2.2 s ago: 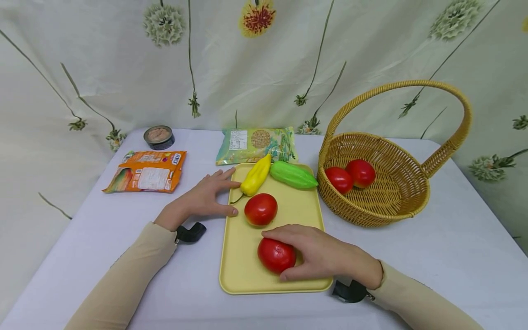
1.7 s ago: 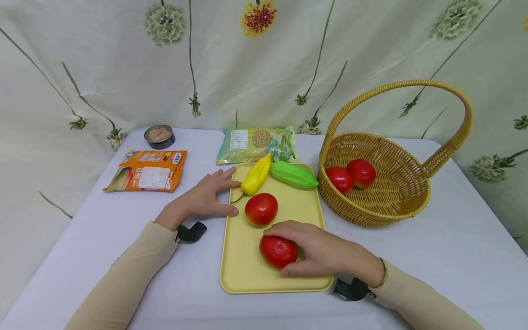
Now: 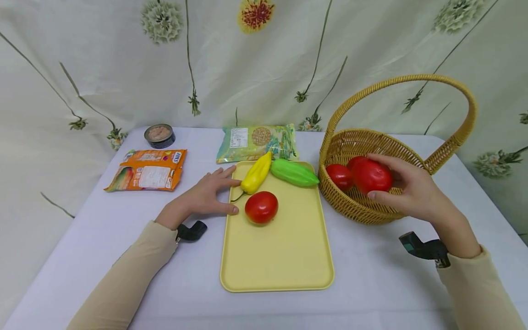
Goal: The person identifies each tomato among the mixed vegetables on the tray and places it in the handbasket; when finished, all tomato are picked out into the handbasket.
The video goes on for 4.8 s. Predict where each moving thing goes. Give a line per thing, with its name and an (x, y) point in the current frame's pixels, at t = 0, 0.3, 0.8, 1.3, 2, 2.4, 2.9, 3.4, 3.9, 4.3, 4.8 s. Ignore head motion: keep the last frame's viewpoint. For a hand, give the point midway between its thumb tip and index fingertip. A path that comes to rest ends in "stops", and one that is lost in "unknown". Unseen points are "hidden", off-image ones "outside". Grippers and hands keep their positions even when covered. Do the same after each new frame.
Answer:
red tomato: (373, 177) (373, 180) (370, 185) (364, 188) (359, 187) (357, 187) (357, 190) (356, 191) (352, 187) stops
right hand: (356, 175) (357, 179) (354, 185) (350, 188) (344, 189) (343, 188) (343, 190) (346, 190) (343, 186) stops

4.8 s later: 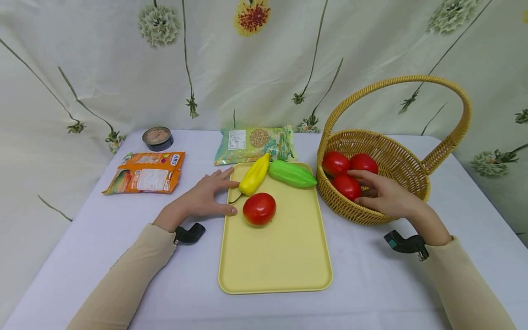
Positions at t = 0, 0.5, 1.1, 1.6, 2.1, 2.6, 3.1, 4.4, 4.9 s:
right hand: (339, 189) (340, 189) (340, 189) (340, 188) (341, 187) (343, 183) (350, 177) (261, 195) (248, 203)

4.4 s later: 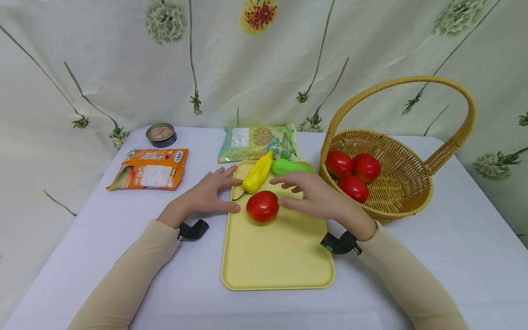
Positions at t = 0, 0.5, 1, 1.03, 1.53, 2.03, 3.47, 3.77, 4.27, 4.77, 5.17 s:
red tomato: (262, 206) (262, 206) (263, 207) (263, 207) (262, 207) (262, 208) (268, 201) (273, 197) (282, 192) (317, 184) (349, 181)
right hand: (265, 193) (252, 201) (247, 206) (247, 206) (246, 208) (246, 208) (253, 200) (257, 197) (267, 191) (302, 184) (335, 180)

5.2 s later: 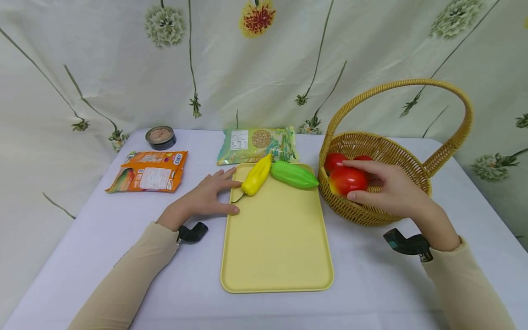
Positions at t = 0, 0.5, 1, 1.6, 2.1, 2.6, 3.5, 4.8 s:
red tomato: (348, 182) (370, 180) (385, 178) (386, 187) (383, 193) stops
right hand: (334, 182) (357, 178) (371, 174) (368, 184) (365, 192) stops

